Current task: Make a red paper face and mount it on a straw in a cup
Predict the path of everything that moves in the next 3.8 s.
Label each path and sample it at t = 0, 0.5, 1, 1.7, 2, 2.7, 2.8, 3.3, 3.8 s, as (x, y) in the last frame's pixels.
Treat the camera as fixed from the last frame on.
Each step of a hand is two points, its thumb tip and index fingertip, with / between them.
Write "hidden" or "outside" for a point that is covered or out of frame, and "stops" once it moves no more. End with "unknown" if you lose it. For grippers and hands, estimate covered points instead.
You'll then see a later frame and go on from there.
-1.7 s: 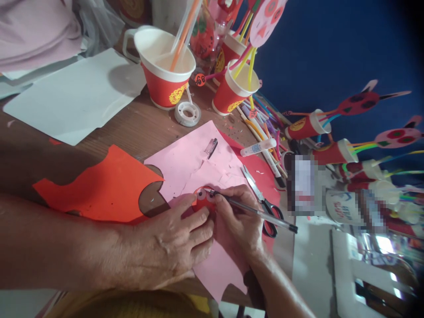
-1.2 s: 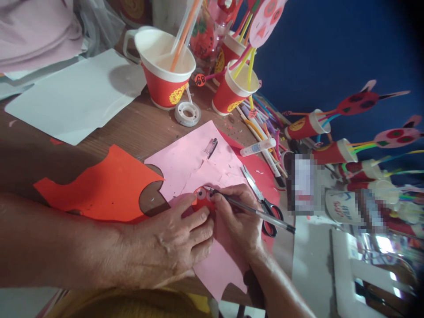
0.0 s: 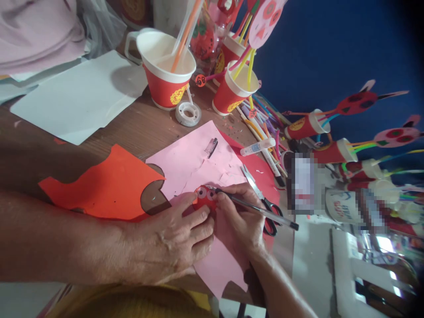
black ballpoint pen: (255, 208) (251, 209) (259, 205) (275, 203) (274, 203) (271, 207) (269, 208) (258, 211) (259, 210)
right hand: (218, 194)/(220, 193) (214, 197)/(217, 195) (225, 192)/(228, 190) (247, 186)/(249, 183) (246, 187)/(248, 186) (242, 190)/(243, 186) (235, 192)/(235, 190) (224, 197)/(226, 197) (229, 193)/(229, 186)

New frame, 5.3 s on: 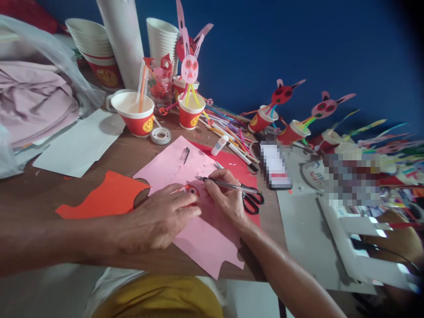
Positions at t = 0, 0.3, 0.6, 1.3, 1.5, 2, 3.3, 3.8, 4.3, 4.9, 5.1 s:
black ballpoint pen: (227, 185) (229, 186) (230, 187) (241, 185) (230, 191) (217, 195) (203, 201) stops
left hand: (187, 222)/(197, 218) (185, 190)/(190, 192) (181, 222)/(183, 206) (178, 203)/(179, 192) (171, 189)/(175, 184) (162, 168)/(162, 172) (155, 155)/(159, 152) (153, 158)/(155, 150) (89, 200)/(90, 181) (83, 212)/(87, 199) (82, 216)/(88, 195)
right hand: (206, 180)/(209, 180) (210, 181)/(212, 179) (210, 181)/(211, 179) (221, 172)/(223, 169) (215, 176)/(213, 172) (214, 185)/(201, 178) (214, 188)/(204, 184) (216, 188)/(206, 185) (225, 186)/(217, 179) (247, 196)/(242, 187) (248, 198)/(244, 186)

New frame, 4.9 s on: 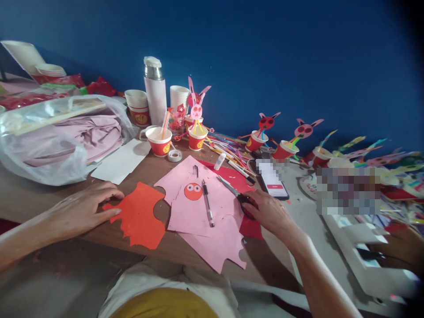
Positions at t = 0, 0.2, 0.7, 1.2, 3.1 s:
black-handled scissors: (238, 195) (238, 196) (243, 195) (250, 193) (261, 172)
red-orange paper sheet with cutouts: (140, 215) (140, 215) (137, 217) (136, 218) (224, 163)
left hand: (121, 208)/(121, 201) (120, 211)/(122, 198) (116, 214)/(113, 211) (113, 221)/(109, 212) (205, 178)/(198, 180)
right hand: (246, 203)/(242, 196) (248, 205)/(244, 195) (251, 203)/(247, 196) (256, 210)/(246, 209) (239, 181)/(244, 172)

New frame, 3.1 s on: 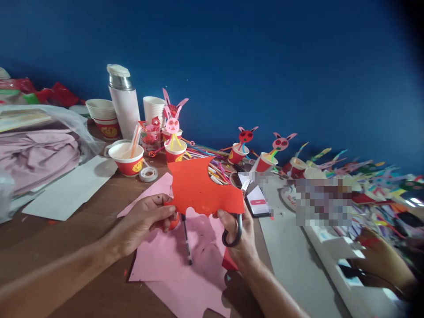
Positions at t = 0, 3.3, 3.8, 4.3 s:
black-handled scissors: (240, 205) (191, 233) (190, 229) (192, 230)
red-orange paper sheet with cutouts: (201, 188) hidden (191, 182) (192, 184)
right hand: (218, 210)/(223, 197) (180, 263)/(178, 235) (182, 259)/(180, 235) (181, 259)/(182, 233)

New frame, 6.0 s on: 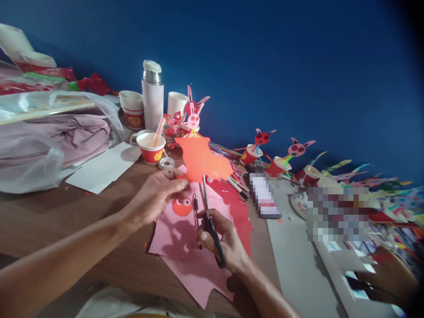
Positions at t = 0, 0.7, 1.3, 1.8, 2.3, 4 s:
black-handled scissors: (208, 219) (205, 221) (226, 211) (222, 212) stops
red-orange paper sheet with cutouts: (201, 161) (186, 139) (165, 133) (129, 188) (157, 212) (110, 166)
left hand: (190, 183)/(186, 183) (175, 166)/(172, 166) (145, 166)/(143, 167) (95, 213)/(95, 202) (111, 223)/(112, 218) (67, 184)/(68, 175)
right hand: (195, 239)/(196, 219) (193, 244)/(196, 223) (234, 220)/(229, 210) (232, 225)/(226, 212) (229, 227)/(226, 220) (219, 214)/(217, 213)

